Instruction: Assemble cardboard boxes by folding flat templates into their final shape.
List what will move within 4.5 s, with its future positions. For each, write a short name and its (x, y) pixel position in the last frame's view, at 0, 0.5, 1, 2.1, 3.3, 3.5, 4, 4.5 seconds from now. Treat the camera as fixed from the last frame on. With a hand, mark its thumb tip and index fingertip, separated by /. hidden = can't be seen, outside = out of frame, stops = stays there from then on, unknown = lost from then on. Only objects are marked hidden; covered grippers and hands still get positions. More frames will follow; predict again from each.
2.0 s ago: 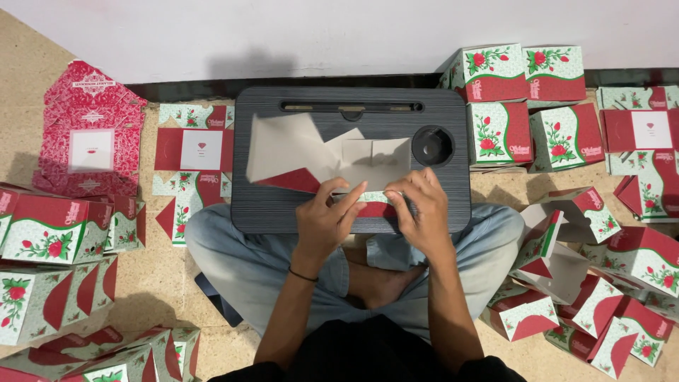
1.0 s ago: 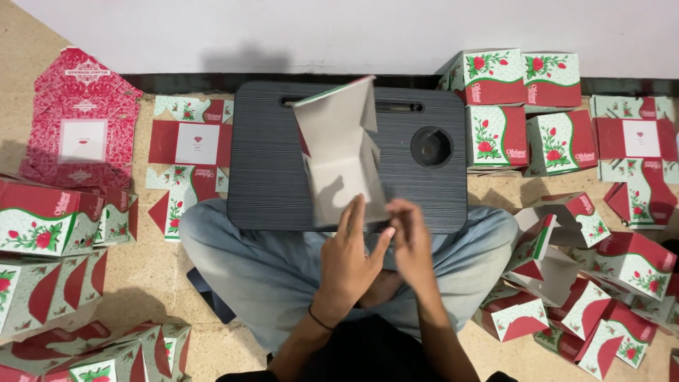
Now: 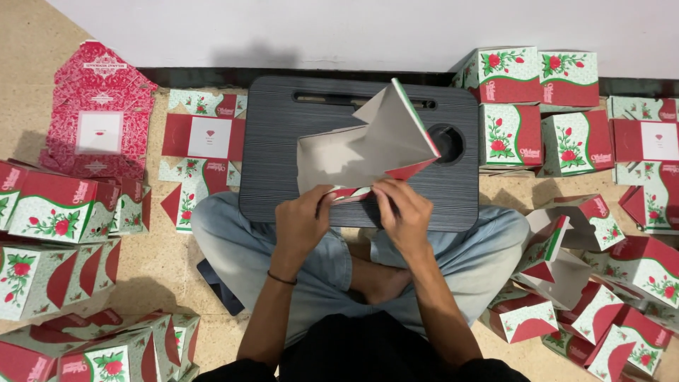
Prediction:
red and white floral cardboard box: (363, 152) (369, 153) (371, 157) (378, 157) (389, 138) (392, 136) (396, 144) (394, 142)
left hand: (337, 195)/(333, 192) (346, 198)/(343, 191) (351, 201)/(348, 201) (340, 194)/(353, 196) (348, 101)/(358, 66) (349, 109)/(370, 83) (362, 138)/(375, 116) (364, 140)/(374, 120)
right hand: (374, 188)/(370, 186) (378, 193)/(367, 197) (374, 198)/(379, 193) (372, 200)/(369, 201) (450, 152)/(470, 116) (440, 156)/(446, 123) (430, 170)/(424, 142) (416, 178)/(413, 151)

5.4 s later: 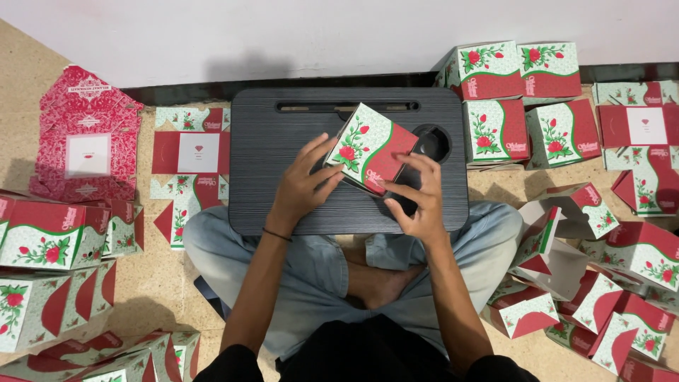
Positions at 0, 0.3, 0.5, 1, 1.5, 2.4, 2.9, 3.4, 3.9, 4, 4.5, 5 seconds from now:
red and white floral cardboard box: (371, 150) (377, 156) (376, 162) (246, 185) (148, 287) (126, 287) stops
red and white floral box template: (191, 170) (191, 170) (191, 170) (191, 170) (191, 170) (191, 170) (191, 170) (160, 161) (239, 147) (236, 153) (304, 176) (314, 189)
left hand: (344, 174)/(346, 168) (343, 192)/(328, 147) (359, 225)/(332, 139) (287, 221)/(221, 208) (173, 274)/(140, 299) (172, 248)/(172, 254) (182, 233)/(175, 246) (134, 235)/(138, 234) (216, 234)/(216, 244) (216, 242)/(219, 254) (212, 247)/(221, 255) (219, 205)/(217, 199)
right hand: (382, 197)/(381, 182) (376, 204)/(416, 149) (389, 194)/(423, 149) (389, 194)/(411, 151) (382, 189)/(393, 159) (386, 186)/(388, 166) (387, 186)/(387, 170) (387, 184)/(385, 171) (414, 175)/(415, 156) (417, 174)/(417, 156) (405, 179)/(411, 165) (408, 237)/(403, 225)

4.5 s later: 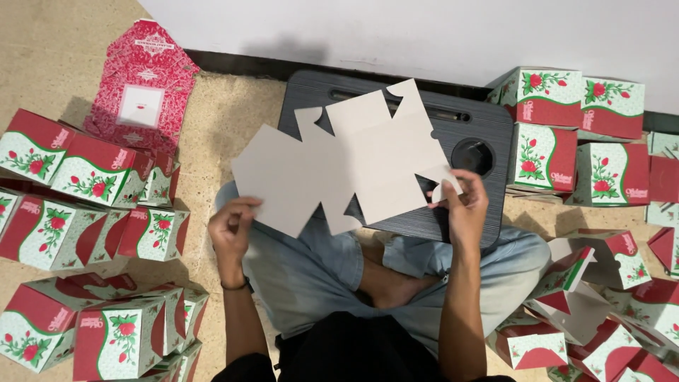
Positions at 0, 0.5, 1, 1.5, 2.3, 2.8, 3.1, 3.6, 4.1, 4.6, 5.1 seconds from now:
red and white floral box template: (345, 161) (351, 176) (349, 181) (346, 183) (363, 167) (363, 162) (365, 163) (365, 168) (418, 186) (421, 173) (426, 169)
left hand: (251, 207)/(255, 218) (265, 170)/(263, 164) (410, 228)/(400, 215) (414, 219)/(402, 213) (380, 193)/(367, 162) (380, 176)/(376, 173) (375, 176)/(371, 174) (369, 185)/(365, 180) (378, 234)/(395, 217) (405, 194)/(401, 174) (403, 191)/(411, 175)
right hand: (445, 183)/(454, 171) (437, 240)/(435, 227) (431, 211)/(442, 216) (431, 215)/(459, 210) (436, 213)/(431, 206) (390, 195)/(434, 190) (417, 196)/(436, 197) (451, 221)/(455, 220) (521, 235)/(532, 235) (450, 204)/(452, 197) (422, 195)/(438, 190)

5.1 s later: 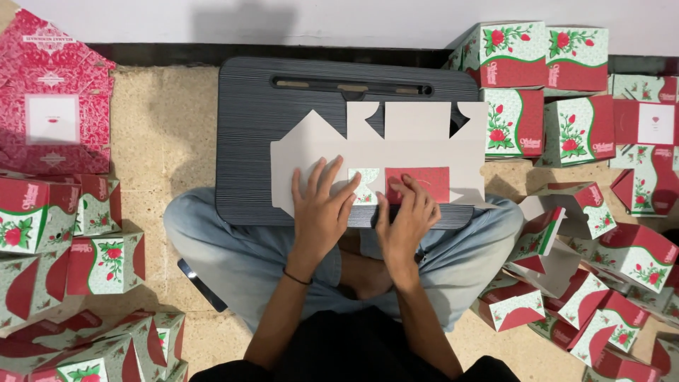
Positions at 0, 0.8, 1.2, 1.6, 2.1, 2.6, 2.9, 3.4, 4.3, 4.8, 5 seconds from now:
red and white floral box template: (380, 161) (380, 152) (382, 148) (390, 149) (394, 147) (392, 148) (393, 152) (309, 241) (430, 177) stops
left hand: (354, 196)/(361, 177) (324, 187)/(296, 157) (314, 185)/(273, 158) (302, 186)/(287, 163) (301, 180)/(299, 160) (304, 209)/(293, 144) (322, 211)/(316, 185) (217, 249)/(214, 251) (328, 246)/(349, 210) (348, 203)/(331, 203) (347, 198)/(324, 181)
right hand: (377, 194)/(392, 187) (342, 193)/(369, 185) (350, 185)/(372, 185) (353, 186)/(367, 186) (350, 188)/(364, 188) (351, 188)/(364, 187) (351, 196)/(364, 191) (420, 320)/(404, 291) (429, 223)/(420, 220) (393, 228)/(397, 236) (362, 207)/(379, 194)

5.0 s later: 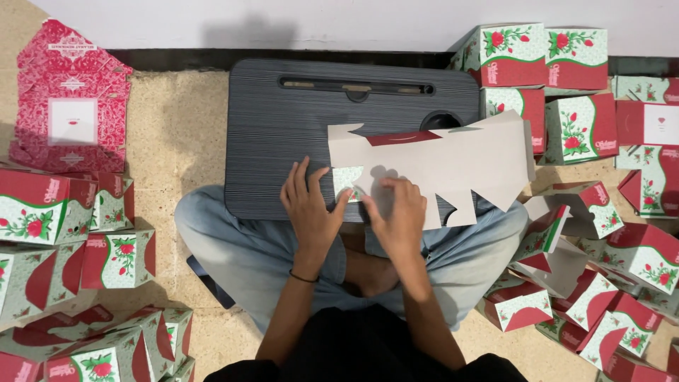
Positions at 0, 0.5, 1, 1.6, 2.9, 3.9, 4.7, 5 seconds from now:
red and white floral box template: (428, 170) (423, 170) (387, 170) (386, 169) (339, 163) (306, 166) (308, 166) (378, 185)
left hand: (350, 191)/(327, 173) (339, 190)/(326, 181) (306, 192)/(320, 189) (339, 186)/(328, 177) (352, 186)/(338, 185) (353, 199)/(345, 193) (355, 202)/(349, 194) (287, 294)/(281, 274)
right hand: (365, 199)/(381, 186) (383, 219)/(394, 196) (373, 204)/(372, 195) (353, 189)/(384, 168) (358, 193)/(379, 182) (375, 193)/(390, 193) (406, 197)/(418, 199) (497, 197)/(503, 199)

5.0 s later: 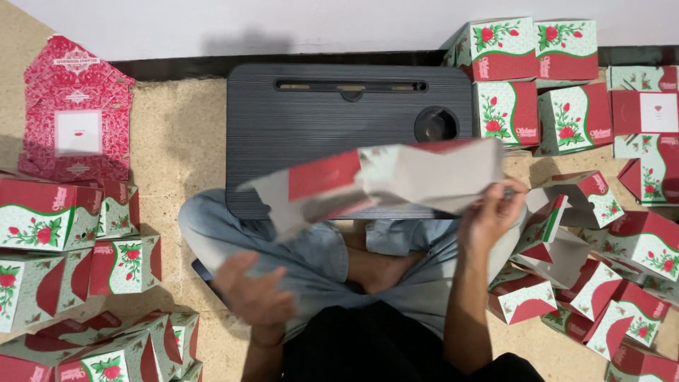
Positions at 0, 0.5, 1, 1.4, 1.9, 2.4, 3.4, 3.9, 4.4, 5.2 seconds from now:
red and white floral box template: (377, 180) (420, 239) (307, 174) (319, 169) (328, 167) (322, 166) (326, 159) (341, 150) (296, 150) (330, 139)
left hand: (288, 286)/(282, 267) (361, 279)/(335, 285) (298, 192)/(288, 185) (320, 212)/(332, 220) (336, 189)/(335, 186) (347, 188)/(344, 194) (316, 188)/(309, 190) (350, 199)/(352, 191) (311, 188)/(300, 166) (325, 190)/(327, 183)
right hand: (494, 187)/(501, 189) (501, 197)/(493, 184) (395, 275)/(399, 238) (412, 220)/(405, 220) (421, 207)/(412, 205) (396, 195)/(393, 194) (385, 190)/(383, 190) (370, 201)/(365, 202) (358, 268)/(351, 259) (374, 206)/(362, 198)

